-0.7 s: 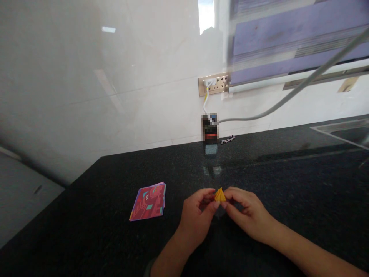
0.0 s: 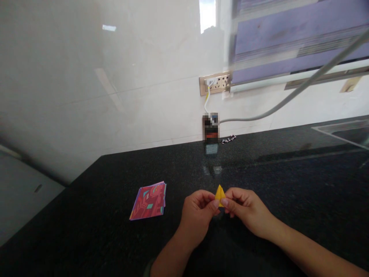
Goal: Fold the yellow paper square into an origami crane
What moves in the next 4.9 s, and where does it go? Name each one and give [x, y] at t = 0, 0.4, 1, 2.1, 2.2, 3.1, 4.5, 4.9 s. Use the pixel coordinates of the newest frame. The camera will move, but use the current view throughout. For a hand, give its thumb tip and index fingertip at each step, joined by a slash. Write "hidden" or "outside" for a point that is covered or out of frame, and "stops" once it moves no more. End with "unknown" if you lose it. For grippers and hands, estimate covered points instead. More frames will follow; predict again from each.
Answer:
yellow origami crane: [220, 195] [218, 202] [216, 202] [217, 198] [217, 197] [216, 195] stops
left hand: [220, 201]/[219, 202] [223, 204]/[221, 205] [225, 206]/[223, 208] [219, 198]/[220, 205] [220, 198]/[220, 206] [215, 194]/[220, 199] [222, 201]/[211, 196] [221, 200]/[212, 192]
right hand: [221, 200]/[225, 209] [218, 207]/[225, 216] [216, 213]/[226, 225] [218, 208]/[224, 217] [218, 207]/[226, 217] [218, 207]/[221, 211] [223, 200]/[223, 201] [224, 199]/[225, 204]

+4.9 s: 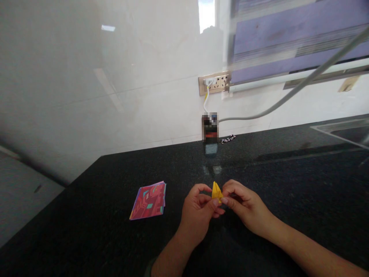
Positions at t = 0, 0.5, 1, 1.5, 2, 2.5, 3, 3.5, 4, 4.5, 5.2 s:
yellow origami crane: [217, 192] [219, 195] [220, 200] [220, 201] [220, 199] [219, 199] [216, 195] [220, 199] stops
left hand: [220, 199]/[211, 192] [223, 203]/[221, 200] [225, 206]/[219, 205] [221, 205]/[220, 204] [222, 200]/[223, 209] [217, 199]/[220, 212] [213, 192]/[218, 202] [219, 197]/[226, 208] [221, 201]/[221, 197] [218, 203]/[213, 194] [221, 204]/[214, 196]
right hand: [223, 198]/[224, 203] [220, 202]/[221, 202] [225, 207]/[225, 205] [221, 199]/[220, 201] [220, 199]/[222, 204] [219, 201]/[223, 208] [220, 201]/[220, 206] [223, 198]/[224, 202] [221, 198]/[224, 198] [222, 200]/[223, 198] [220, 201]/[221, 200]

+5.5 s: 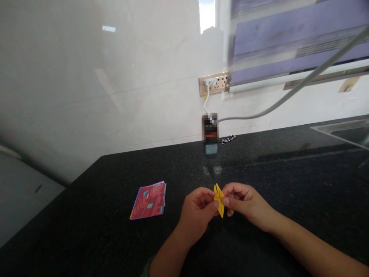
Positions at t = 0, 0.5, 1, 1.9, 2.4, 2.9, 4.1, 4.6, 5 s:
yellow origami crane: [219, 199] [220, 202] [218, 198] [219, 198] [216, 205] [218, 211] [221, 215] [220, 214] [218, 211]
left hand: [221, 203]/[217, 199] [222, 206]/[218, 204] [219, 198]/[218, 197] [222, 200]/[221, 205] [218, 197]/[220, 200] [219, 198]/[220, 207] [223, 203]/[225, 207] [224, 203]/[225, 209] [222, 201]/[226, 203]
right hand: [223, 202]/[221, 201] [226, 206]/[225, 205] [225, 198]/[220, 196] [221, 202]/[225, 207] [218, 207]/[223, 208] [220, 200]/[221, 203] [225, 207]/[226, 203] [226, 204]/[230, 208] [229, 206]/[227, 210]

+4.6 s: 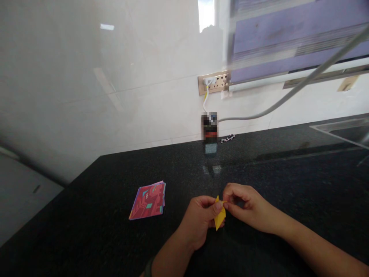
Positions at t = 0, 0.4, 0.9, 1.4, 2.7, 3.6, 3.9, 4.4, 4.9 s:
yellow origami crane: [220, 214] [218, 211] [216, 211] [217, 212] [218, 197] [224, 207] [221, 202] [219, 197] [219, 196]
left hand: [223, 203]/[224, 208] [221, 201]/[225, 203] [220, 199]/[223, 207] [222, 199]/[219, 204] [218, 197]/[221, 208] [221, 202]/[223, 216] [216, 199]/[223, 214] [212, 195]/[221, 210] [212, 194]/[221, 207]
right hand: [226, 203]/[229, 208] [228, 206]/[226, 210] [229, 208]/[226, 212] [222, 208]/[225, 214] [227, 204]/[221, 204] [224, 205]/[229, 215] [223, 198]/[223, 208] [223, 194]/[224, 203] [223, 195]/[226, 201]

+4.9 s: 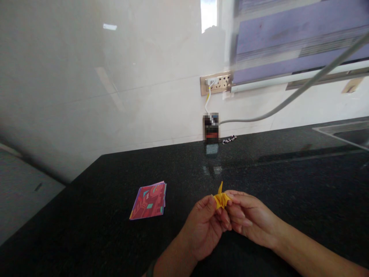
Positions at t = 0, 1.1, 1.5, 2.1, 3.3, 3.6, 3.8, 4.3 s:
yellow origami crane: [221, 199] [220, 194] [219, 192] [221, 193] [235, 173] [253, 149] [249, 152] hidden
left hand: [214, 196]/[223, 209] [208, 189]/[214, 204] [206, 189]/[209, 201] [211, 193]/[212, 205] [202, 189]/[207, 195] [202, 191]/[206, 196] stops
right hand: [225, 197]/[228, 204] [227, 191]/[232, 202] [229, 186]/[233, 198] [230, 184]/[238, 194] [240, 171]/[241, 174] [258, 149]/[258, 147] [256, 151]/[257, 149] unknown

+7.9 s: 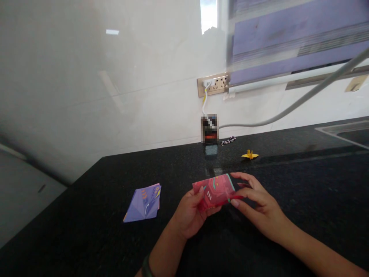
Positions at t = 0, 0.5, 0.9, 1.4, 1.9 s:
red patterned paper sheet: [214, 192] [223, 193] [223, 196] stops
left hand: [205, 188]/[213, 184] [221, 202]/[214, 185] [219, 196]/[217, 192] stops
right hand: [234, 201]/[231, 201] [234, 193]/[234, 198] [233, 193]/[234, 191] [235, 188]/[231, 195] [236, 187]/[233, 194]

